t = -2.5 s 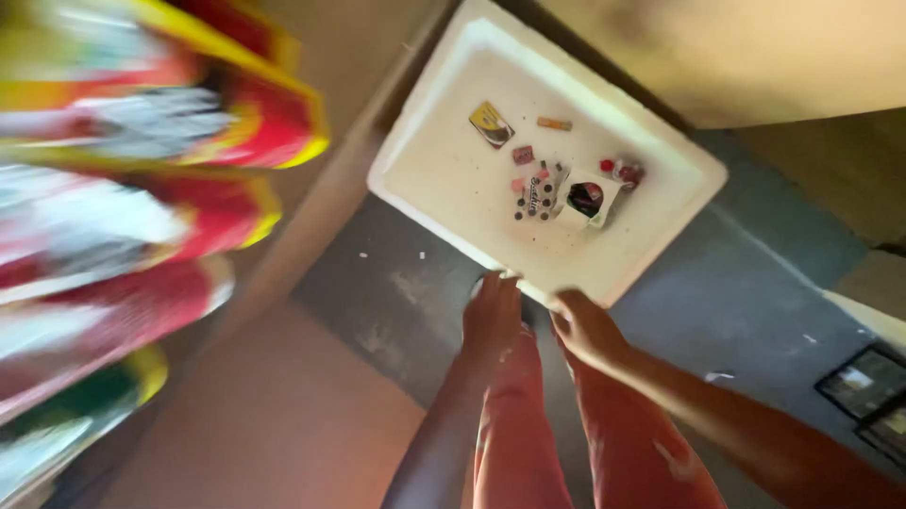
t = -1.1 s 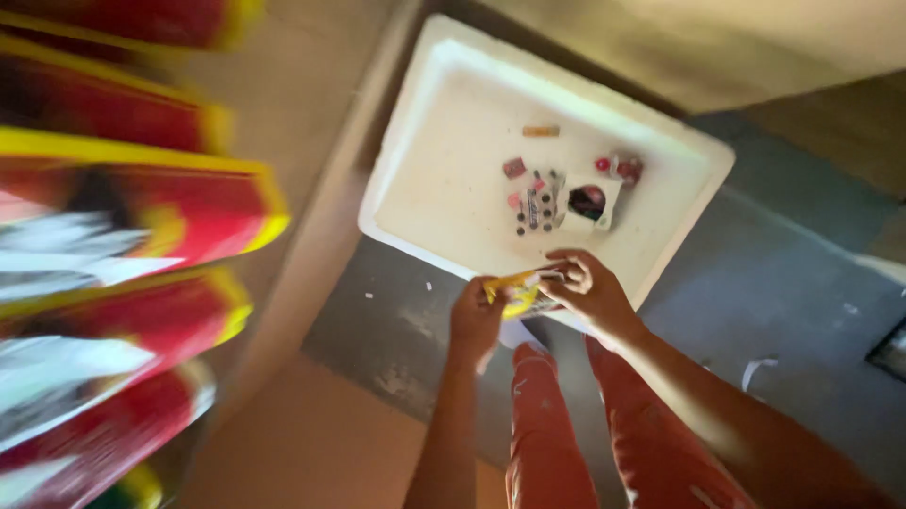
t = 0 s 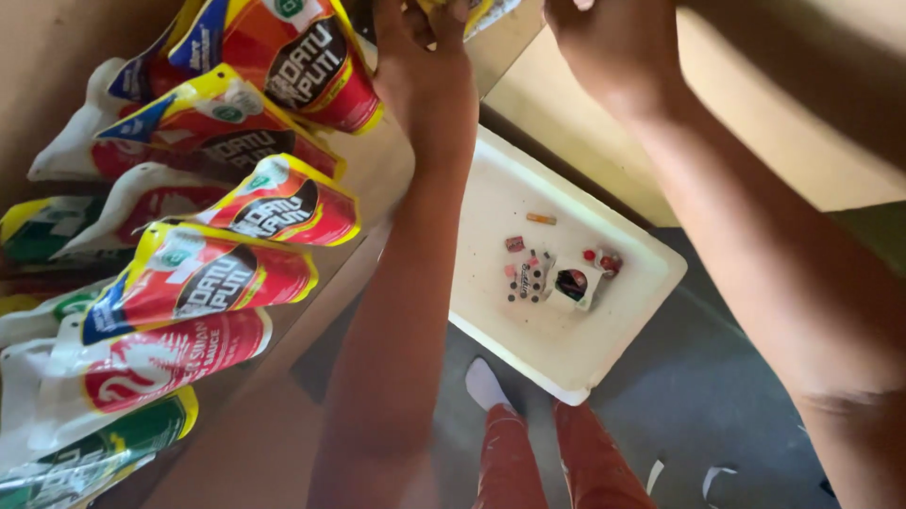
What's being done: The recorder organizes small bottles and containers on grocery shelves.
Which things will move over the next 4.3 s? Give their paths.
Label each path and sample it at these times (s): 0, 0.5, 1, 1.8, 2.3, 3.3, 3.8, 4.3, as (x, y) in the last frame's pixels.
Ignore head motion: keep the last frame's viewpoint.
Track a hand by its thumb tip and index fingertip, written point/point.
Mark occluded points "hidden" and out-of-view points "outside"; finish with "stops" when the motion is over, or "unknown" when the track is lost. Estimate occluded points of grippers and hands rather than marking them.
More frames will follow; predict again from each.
left hand: (457, 7)/outside (452, 21)/(411, 9) (451, 31)/(414, 27) (499, 48)/(420, 17) (581, 185)/(569, 146) (519, 325)/(506, 299) (517, 329)/(506, 307) (518, 324)/(510, 308)

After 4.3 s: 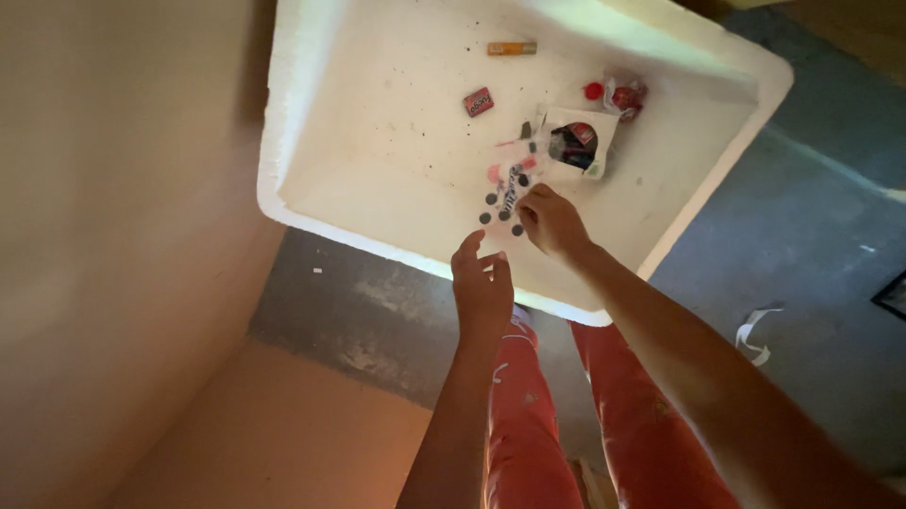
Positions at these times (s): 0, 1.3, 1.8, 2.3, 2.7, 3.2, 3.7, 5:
clear plastic pack of small bottles: (507, 195) (486, 206) (473, 196) (464, 196) (464, 184) (472, 174) (474, 191) (470, 213)
small clear bottle with black cap and red label: hidden hidden hidden hidden hidden (500, 217) (456, 249) (538, 309)
small clear bottle with black cap and red label: hidden hidden hidden hidden hidden hidden (456, 287) (466, 355)
left hand: (500, 256)/(482, 231) (466, 233)/(445, 216) (475, 233)/(456, 221) (473, 239)/(452, 228) (470, 235)/(457, 213) (485, 236)/(476, 181) (473, 258)/(456, 226) (504, 309)/(481, 292)
right hand: (521, 213)/(520, 210) (524, 222)/(522, 221) (497, 219)/(504, 197) (481, 220)/(475, 195) (483, 214)/(482, 199) (494, 237)/(486, 218) (503, 215)/(491, 205) (579, 313)/(566, 286)

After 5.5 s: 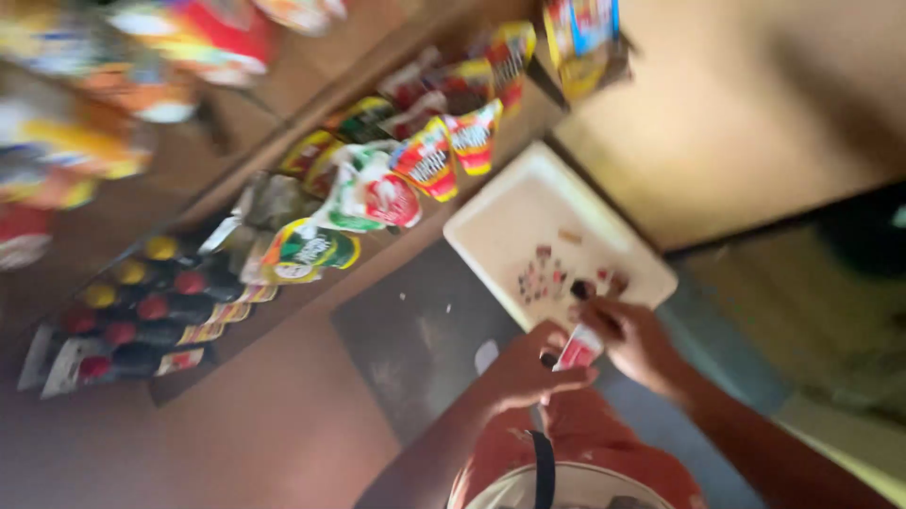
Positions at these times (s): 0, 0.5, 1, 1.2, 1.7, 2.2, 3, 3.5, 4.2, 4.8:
small clear bottle with black cap and red label: (579, 348) (529, 392) (318, 416) (187, 453) outside outside outside outside outside outside
small clear bottle with black cap and red label: (546, 370) (517, 412) (329, 453) (207, 493) outside outside outside outside outside outside
left hand: (594, 371)/(571, 334) (556, 418)/(528, 357) (338, 432)/(322, 385) (182, 460)/(191, 423) outside outside outside outside outside outside
right hand: (582, 318)/(580, 314) (515, 371)/(500, 357) (388, 397)/(385, 385) (183, 460)/(183, 439) outside outside outside outside outside outside

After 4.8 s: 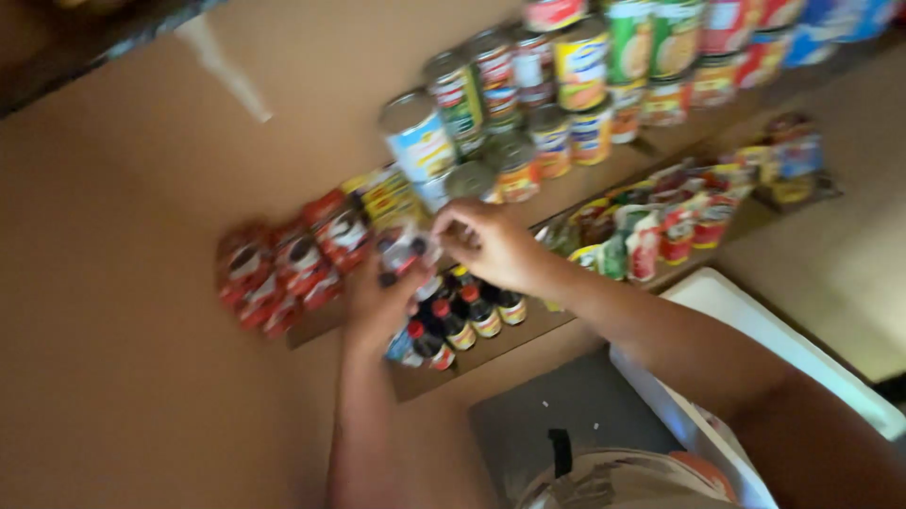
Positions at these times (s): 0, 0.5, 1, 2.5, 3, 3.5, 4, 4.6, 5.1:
small clear bottle with black cap and red label: (402, 252) (391, 265) (595, 302) outside (868, 276) (831, 271) (827, 282) (822, 273) (813, 271)
small clear bottle with black cap and red label: (403, 283) (398, 292) (590, 323) (902, 312) (809, 299) (786, 297) (790, 301) (783, 293) (775, 294)
small white price sticker: (456, 262) (497, 270) (668, 309) outside (893, 290) hidden hidden hidden hidden
left hand: (429, 264)/(408, 236) (419, 269)/(379, 232) (603, 325)/(591, 279) outside (881, 292)/(851, 262) (869, 301)/(830, 257) (855, 298)/(838, 256) (848, 289)/(832, 272) (834, 287)/(811, 256)
right hand: (442, 243)/(441, 233) (508, 278)/(501, 264) (698, 314)/(688, 305) outside outside (868, 292)/(864, 277) (854, 292)/(831, 278) (849, 277)/(820, 270) (830, 300)/(817, 269)

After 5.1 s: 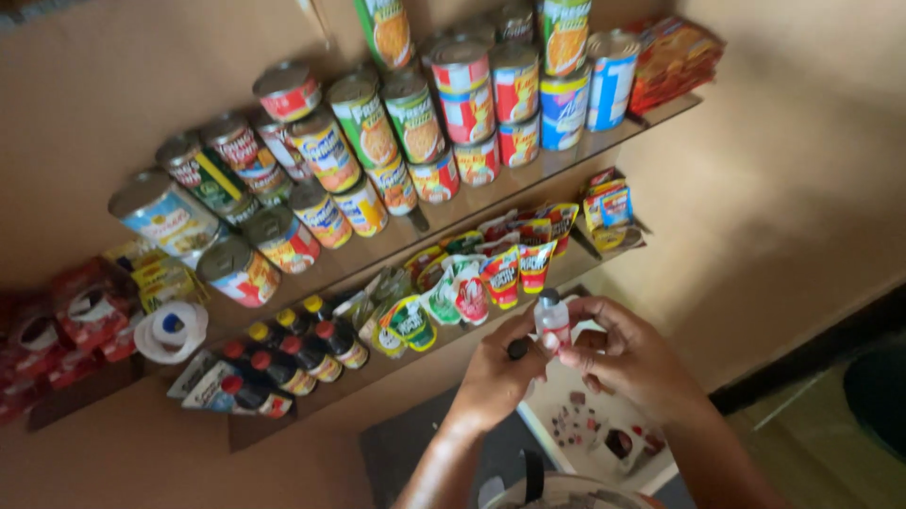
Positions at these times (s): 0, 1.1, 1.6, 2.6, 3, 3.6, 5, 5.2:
small clear bottle with black cap and red label: (552, 322) (577, 142) (569, 138) hidden hidden hidden hidden hidden
small clear bottle with black cap and red label: (520, 349) (519, 343) (532, 343) (297, 420) (131, 443) (91, 384) (102, 373) (99, 385)
roll of white price stickers: (171, 329) (171, 329) (171, 329) (171, 329) (132, 350) (160, 339) (144, 345) (148, 345)
left hand: (557, 342)/(554, 307) (544, 358)/(510, 287) (550, 354)/(525, 318) (272, 413)/(286, 380) (157, 415)/(136, 421) (112, 376)/(100, 360) (129, 368)/(131, 353) (131, 378)/(110, 350)
right hand: (564, 350)/(562, 318) (577, 160)/(593, 137) (570, 152)/(591, 135) (335, 366)/(327, 352) (116, 396)/(91, 389) (129, 352)/(113, 350) (132, 371)/(118, 362) (145, 381)/(138, 371)

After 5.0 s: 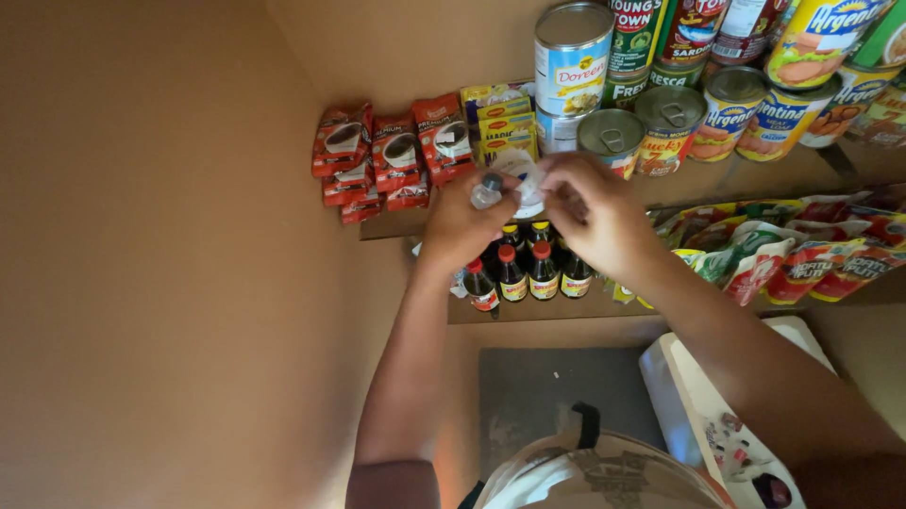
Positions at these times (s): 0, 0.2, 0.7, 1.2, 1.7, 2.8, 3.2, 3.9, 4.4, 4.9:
small clear bottle with black cap and red label: (488, 194) (501, 204) (707, 284) outside outside outside outside outside outside outside
roll of white price stickers: (520, 184) (529, 185) (564, 185) stops
small white price sticker: hidden (566, 210) (755, 300) outside outside outside outside outside hidden hidden
left hand: (518, 200)/(515, 186) (535, 211)/(521, 174) (723, 335)/(714, 218) outside outside outside outside outside outside outside
right hand: (544, 205)/(548, 190) (573, 221)/(578, 209) (772, 313)/(775, 284) outside outside outside outside outside outside outside

